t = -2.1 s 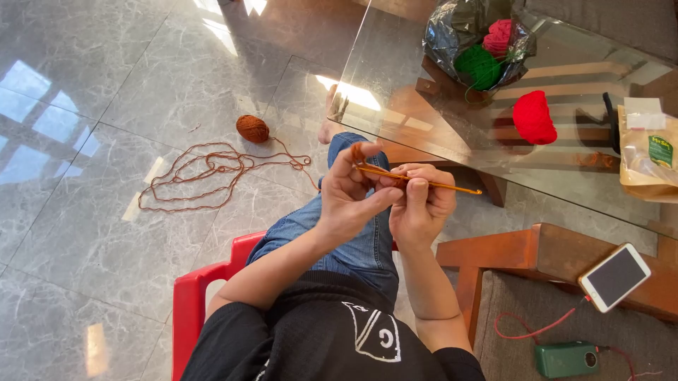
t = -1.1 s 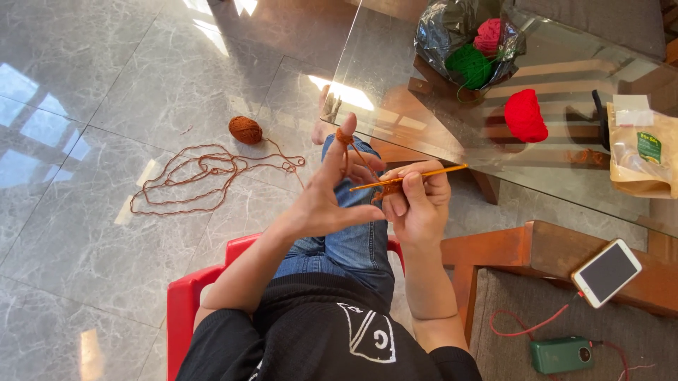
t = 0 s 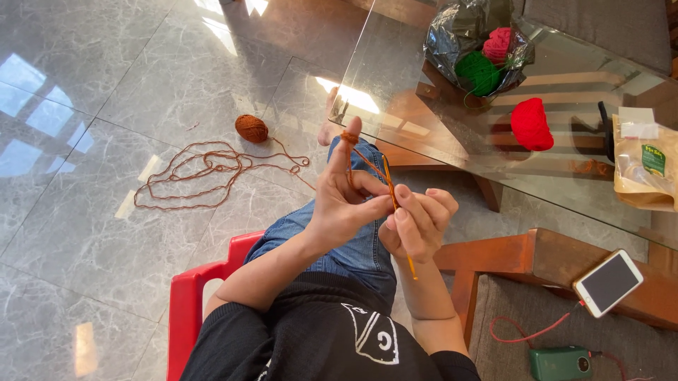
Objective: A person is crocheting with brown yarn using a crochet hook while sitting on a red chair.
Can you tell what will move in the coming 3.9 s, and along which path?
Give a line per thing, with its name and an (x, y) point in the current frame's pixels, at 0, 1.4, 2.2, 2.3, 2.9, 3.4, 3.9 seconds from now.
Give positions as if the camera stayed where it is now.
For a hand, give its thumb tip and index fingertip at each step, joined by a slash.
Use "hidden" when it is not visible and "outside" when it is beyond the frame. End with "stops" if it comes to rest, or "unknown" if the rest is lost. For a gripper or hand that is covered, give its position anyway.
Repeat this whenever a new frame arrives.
orange crochet hook: (399, 217) (456, 208) (434, 188) (433, 188) (430, 184) (442, 192) (446, 194)
brown crocheted strip with yarn: (391, 198) (388, 201) (413, 198) (411, 198) (390, 214) (381, 221) (377, 221)
left hand: (396, 201)/(354, 122) (392, 207)/(372, 137) (393, 214)/(374, 135) (394, 215)/(375, 136) (387, 209)/(378, 146) (379, 205)/(376, 153) (378, 201)/(380, 161)
right hand: (393, 216)/(396, 212) (459, 211)/(453, 204) (446, 187)/(436, 186) (442, 188)/(434, 187) (443, 185)/(433, 181) (444, 191)/(438, 188) (446, 196)/(442, 191)

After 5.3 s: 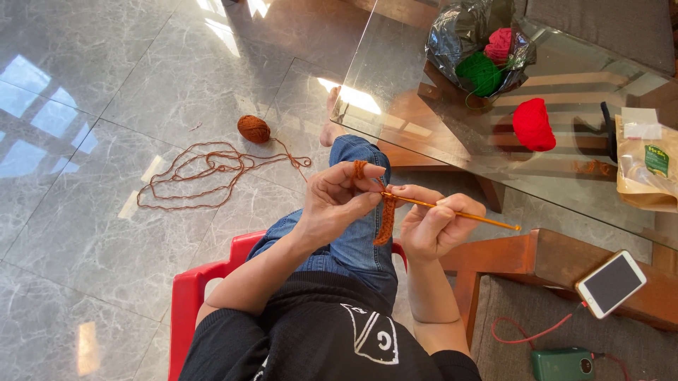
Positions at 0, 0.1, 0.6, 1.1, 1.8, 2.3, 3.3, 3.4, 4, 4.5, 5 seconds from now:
orange crochet hook: (451, 211) (448, 215) (453, 217) (427, 228) (439, 214) (413, 193) (440, 187) (442, 190) (444, 191) (443, 192) (434, 196)
brown crocheted strip with yarn: (386, 219) (384, 218) (384, 218) (379, 202) (406, 204) (380, 200) (383, 215) (381, 215) (385, 213) (379, 211) (376, 207)
left hand: (382, 198)/(380, 170) (380, 195)/(379, 169) (384, 195)/(386, 174) (382, 180)/(383, 174) (391, 186)/(382, 160) (378, 183)/(364, 155) (375, 193)/(372, 168) (377, 193)/(373, 169) (378, 191)/(375, 170) (377, 185)/(375, 171) (373, 183)/(373, 175)
right hand: (444, 205)/(447, 206) (435, 205)/(440, 208) (440, 213)/(439, 210) (411, 222)/(403, 207) (436, 209)/(432, 208) (413, 193)/(421, 188) (446, 186)/(445, 181) (445, 188)/(445, 183) (445, 186)/(445, 188) (436, 190)/(438, 192) (417, 192)/(412, 200)

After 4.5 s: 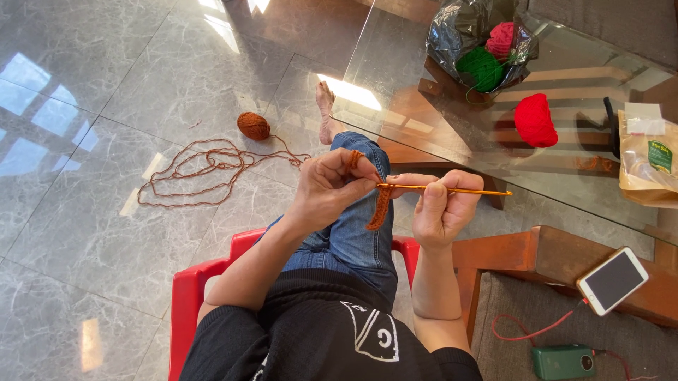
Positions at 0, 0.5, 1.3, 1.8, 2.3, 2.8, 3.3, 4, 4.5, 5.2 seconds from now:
orange crochet hook: (445, 189) (436, 193) (434, 189) (431, 203) (419, 203) (408, 203) (428, 210) (446, 201) (444, 190) (429, 201)
brown crocheted strip with yarn: (380, 208) (377, 205) (372, 183) (377, 190) (378, 199) (378, 195) (375, 202) (372, 202) (403, 203) (402, 206)
left hand: (378, 183)/(376, 168) (374, 180)/(375, 172) (367, 159)/(358, 159) (388, 176)/(367, 146) (390, 182)/(376, 150) (387, 175)/(371, 136) (386, 182)/(375, 146) (380, 180)/(373, 170) (401, 189)/(378, 168) (397, 187)/(372, 129)
right hand: (438, 187)/(440, 189) (418, 189)/(413, 197) (419, 182)/(421, 187) (418, 198)/(420, 197) (403, 199)/(410, 194) (395, 202)/(401, 204) (424, 213)/(428, 203) (442, 199)/(439, 199) (445, 191)/(446, 188) (423, 200)/(427, 197)

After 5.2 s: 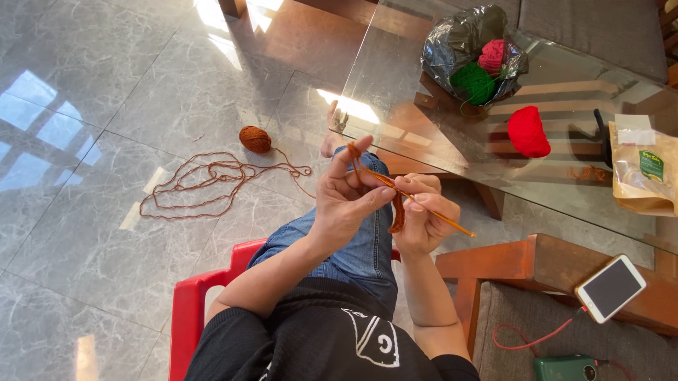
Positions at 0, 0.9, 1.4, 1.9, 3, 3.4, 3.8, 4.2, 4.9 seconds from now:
orange crochet hook: (424, 205) (435, 223) (433, 238) (448, 224) (430, 196) (420, 201) (422, 199) (420, 212) (425, 221)
brown crocheted strip with yarn: (398, 211) (380, 228) (379, 223) (369, 227) (422, 218) (412, 224) (398, 220) (387, 218) (385, 211)
left hand: (394, 192)/(368, 137) (377, 209)/(351, 124) (376, 205)/(350, 118) (375, 211)/(371, 147) (360, 177)/(349, 182) (379, 204)/(371, 132) (390, 227)/(389, 156) (395, 204)/(385, 153) (388, 194)/(373, 153)
right hand: (418, 205)/(422, 202) (432, 230)/(432, 221) (429, 237)/(436, 229) (443, 216)/(438, 225) (443, 194)/(436, 193) (431, 201)/(427, 198) (428, 199)/(423, 198) (418, 215)/(422, 212) (426, 231)/(427, 220)

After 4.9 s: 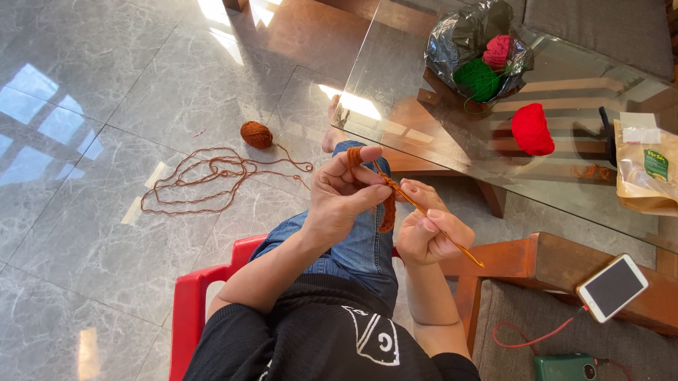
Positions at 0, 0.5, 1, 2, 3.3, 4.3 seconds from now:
orange crochet hook: (430, 220) (436, 234) (458, 224) (433, 200) (379, 179) (356, 191)
brown crocheted strip with yarn: (389, 210) (382, 213) (367, 226) (397, 212) (363, 191) (344, 191)
left hand: (392, 192)/(377, 150) (388, 192)/(380, 165) (387, 211)/(380, 202) (398, 204)/(381, 157) (363, 201)/(339, 149) (345, 196)/(315, 143)
right hand: (431, 230)/(432, 219) (436, 237)/(443, 231) (458, 222)/(456, 222) (436, 204)/(441, 201) (389, 178)/(379, 178) (364, 193)/(353, 190)

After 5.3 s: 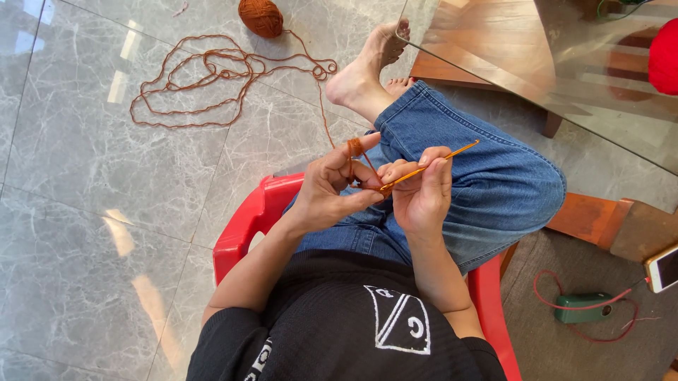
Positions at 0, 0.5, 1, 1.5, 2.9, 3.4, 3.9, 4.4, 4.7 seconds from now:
orange crochet hook: (429, 165) (437, 173) (439, 192) (415, 211) (391, 204) (397, 202) (393, 198) (379, 200) (384, 209)
brown crocheted strip with yarn: (385, 192) (384, 189) (376, 192) (373, 177) (361, 167) (359, 175) (365, 171) (364, 174) (362, 166)
left hand: (384, 198)/(377, 135) (381, 195)/(376, 139) (382, 194)/(380, 147) (373, 168)/(372, 155) (358, 157)/(344, 136) (364, 162)/(352, 136) (366, 161)/(337, 118) (368, 169)/(340, 121) (364, 162)/(337, 120)
right hand: (443, 162)/(426, 164) (447, 173)/(431, 174) (436, 195)/(423, 189) (398, 208)/(399, 197) (376, 199)/(378, 185) (379, 196)/(382, 184) (375, 190)/(376, 180) (366, 193)/(365, 187) (370, 205)/(369, 194)

